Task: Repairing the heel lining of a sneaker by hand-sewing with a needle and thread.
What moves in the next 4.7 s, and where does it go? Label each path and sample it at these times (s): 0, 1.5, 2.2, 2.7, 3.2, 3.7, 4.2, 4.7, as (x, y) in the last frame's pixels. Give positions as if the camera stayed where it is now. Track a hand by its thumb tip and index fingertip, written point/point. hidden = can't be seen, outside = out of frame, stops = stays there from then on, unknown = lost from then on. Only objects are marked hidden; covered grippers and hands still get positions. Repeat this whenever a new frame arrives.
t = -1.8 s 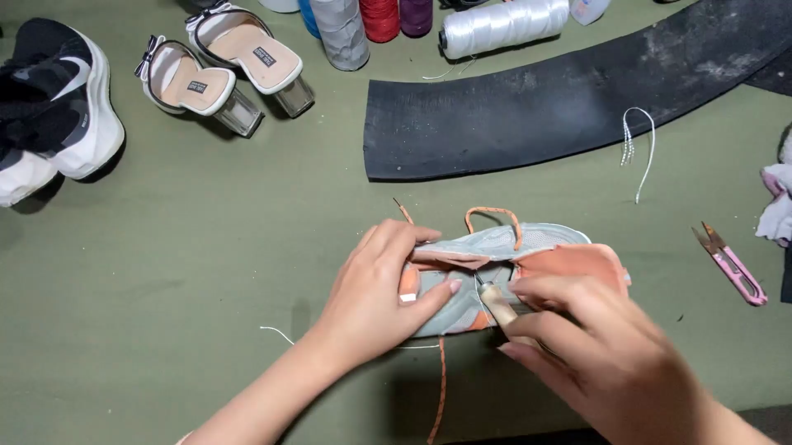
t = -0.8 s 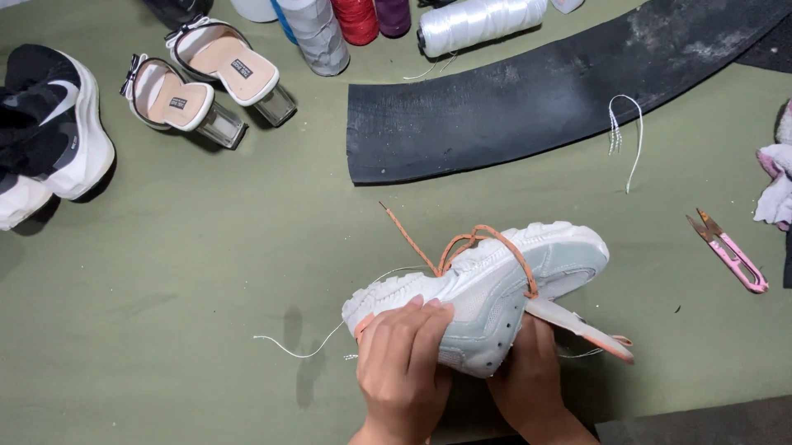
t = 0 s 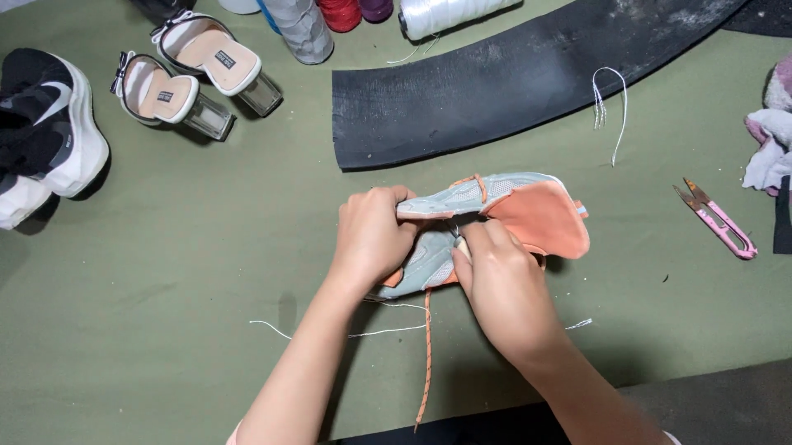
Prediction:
grey and orange sneaker: (464, 229) (484, 274) (475, 284) (457, 241) (445, 212) (444, 209) (460, 205) (461, 209)
long white sewing thread: (377, 330) hidden (454, 252) (429, 210) (423, 174) (352, 196) (416, 181) (422, 175)
left hand: (408, 216)/(418, 216) (436, 297)/(437, 260) (443, 243)/(442, 247) (419, 199)/(416, 205) (410, 163)/(408, 172) (300, 209)/(298, 220) (407, 179)/(406, 172) (407, 175)/(413, 182)
right hand: (462, 254)/(466, 241) (489, 313)/(499, 288) (485, 324)/(499, 294) (480, 271)/(478, 254) (468, 237)/(468, 220) (463, 244)/(469, 218) (466, 248)/(471, 212) (468, 242)/(470, 220)

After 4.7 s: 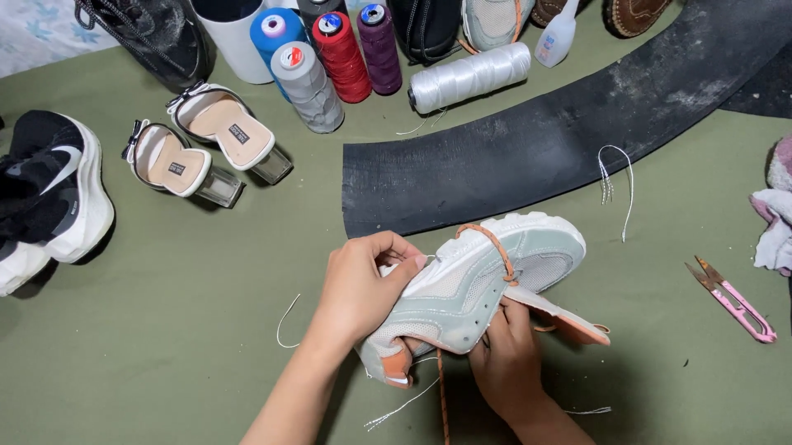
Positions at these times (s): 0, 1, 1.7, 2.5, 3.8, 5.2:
grey and orange sneaker: (470, 290) (469, 288) (471, 290) (469, 284) (460, 255) (460, 251)
wooden-handled awl: hidden hidden (497, 338) (501, 338) (467, 279) (457, 278)
long white sewing thread: (431, 257) (431, 249) (426, 263) (389, 369) stops
left hand: (416, 260)/(422, 267) (419, 246)/(420, 257) (414, 267)/(420, 276) (496, 358)/(428, 269) (406, 243)/(415, 239) (412, 235)/(413, 226)
right hand: (477, 320)/(479, 297) (478, 320)/(479, 304) (486, 328)/(499, 333) (483, 319)/(478, 313) (455, 279)/(473, 287) (456, 293)/(463, 265)

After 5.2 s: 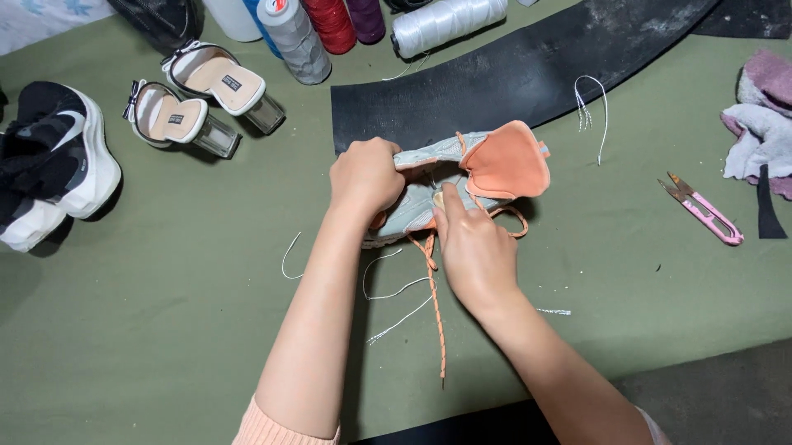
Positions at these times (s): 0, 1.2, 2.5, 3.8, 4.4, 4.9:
grey and orange sneaker: (443, 180) (448, 182) (460, 236) (456, 198) (457, 201) (461, 205)
wooden-handled awl: (439, 200) (445, 204) hidden (452, 215) (459, 218) (462, 226)
long white sewing thread: (384, 294) (384, 294) (384, 294) (440, 207) (443, 210) (447, 216)
left hand: (397, 166)/(399, 161) (398, 170)/(398, 168) (401, 223)/(423, 204) (397, 182)/(411, 184) (403, 185)/(415, 188) (407, 187)/(416, 187)
right hand: (438, 211)/(446, 190) (445, 218)/(452, 194) (473, 296)/(494, 256) (460, 231)/(458, 201) (461, 236)/(463, 209) (468, 244)/(468, 219)

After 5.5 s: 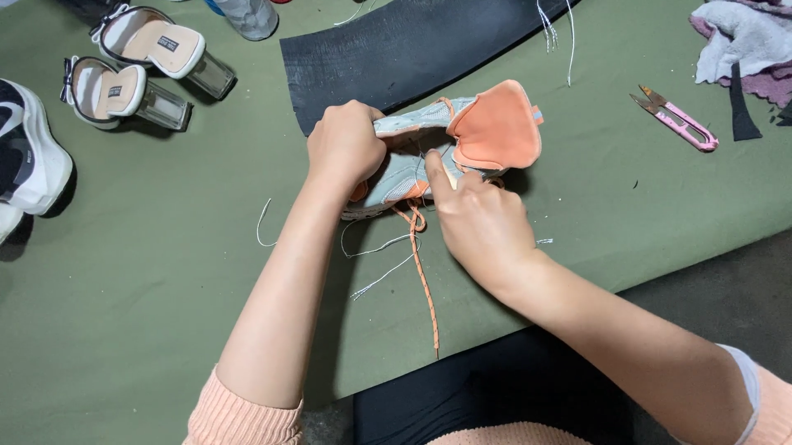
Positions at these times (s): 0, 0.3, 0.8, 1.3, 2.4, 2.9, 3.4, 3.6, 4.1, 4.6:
grey and orange sneaker: (433, 151) (433, 152) (437, 158) (435, 156) (440, 156) (441, 154) (442, 154) (444, 154) (423, 138) (413, 158)
wooden-handled awl: (449, 176) (450, 180) (458, 186) (458, 188) (463, 188) (467, 190) (447, 181) (455, 181) (475, 187) (507, 187)
long white sewing thread: (420, 158) (421, 164) (424, 173) (418, 172) (425, 177) (427, 171) (421, 167) (417, 168) (413, 141) (439, 195)
left hand: (376, 135)/(384, 137) (376, 133)/(386, 139) (378, 138)/(386, 139) (380, 140)/(387, 140) (369, 148)/(390, 138) (369, 148)/(394, 140) (371, 146)/(390, 147) (375, 146)/(394, 139) (356, 138)/(375, 137) (340, 166)/(358, 171)
right hand: (462, 198)/(437, 163) (457, 203)/(439, 168) (460, 208)/(445, 173) (466, 210)/(441, 174) (484, 213)/(444, 164) (482, 207)/(449, 165) (450, 201)/(453, 164) (451, 185)/(448, 180) (476, 198)/(465, 164) (548, 202)/(479, 162)

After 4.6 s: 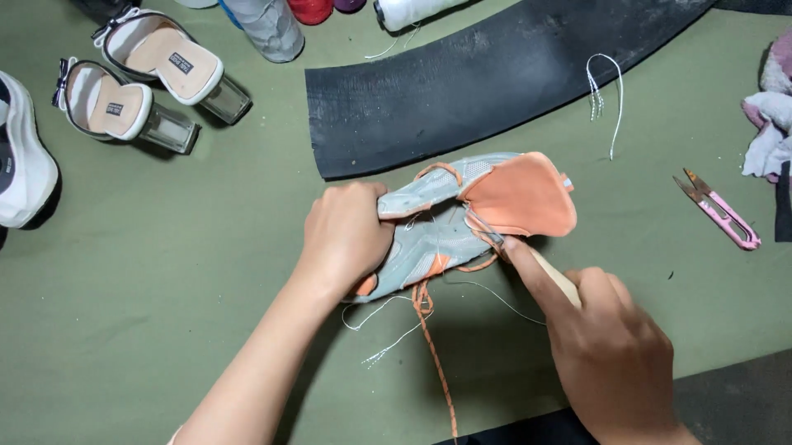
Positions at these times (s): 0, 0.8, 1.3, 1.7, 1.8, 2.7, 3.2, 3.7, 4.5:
grey and orange sneaker: (443, 222) (428, 226) (426, 236) (409, 237) (408, 241) (401, 244) (400, 249) (429, 257) (434, 261)
wooden-handled awl: (542, 267) (610, 269) (635, 286) stops
long white sewing thread: (476, 286) (476, 286) (409, 252) (407, 240) (405, 240) (395, 245) (411, 248) (415, 268) (425, 260)
left hand: (362, 223)/(380, 228) (421, 287)/(382, 244) (433, 335)/(445, 332) (407, 296)/(414, 310) (408, 304)/(414, 317) (419, 317)/(416, 320) (405, 320)/(430, 305) (371, 292)/(382, 296) (395, 245)/(405, 250)
right hand: (590, 299)/(520, 246) (583, 292)/(582, 266) (458, 245)/(444, 238) (424, 226)/(423, 223) (421, 221)/(421, 229) (407, 238)/(422, 234) (409, 230)/(448, 255) (445, 310)/(428, 295) (437, 332)/(423, 302)

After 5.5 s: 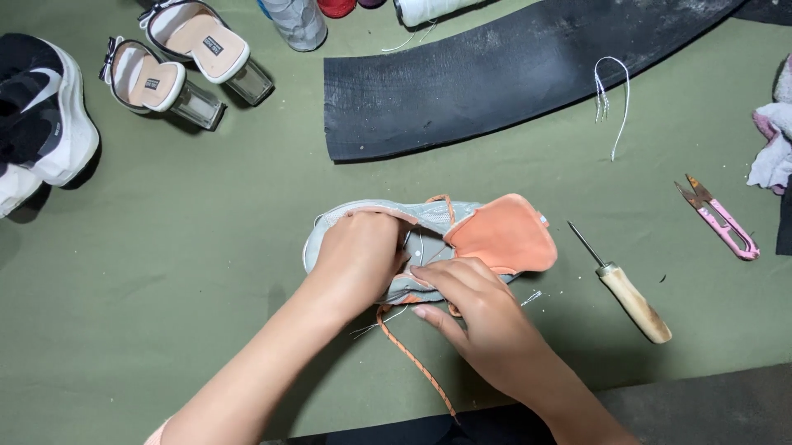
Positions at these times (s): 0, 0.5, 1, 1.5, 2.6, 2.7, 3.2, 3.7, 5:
long white sewing thread: (418, 253) (416, 254) (417, 244) (416, 256) (394, 236) (393, 233) (401, 238) (408, 250) (395, 237)
left hand: (386, 251)/(395, 251) (423, 270)/(408, 231) (370, 248)/(390, 247) (426, 268)/(397, 231) (374, 232)/(377, 228) (380, 232)/(376, 237) (386, 227)/(381, 248) (359, 250)/(383, 248) (382, 237)/(389, 237)
right hand: (417, 310)/(410, 275) (439, 260)/(429, 243) (437, 251)/(430, 230) (606, 285)/(615, 267) (414, 235)/(413, 242) (413, 230)/(411, 241) (410, 236)/(405, 237) (421, 243)/(420, 236) (409, 237)/(407, 241)

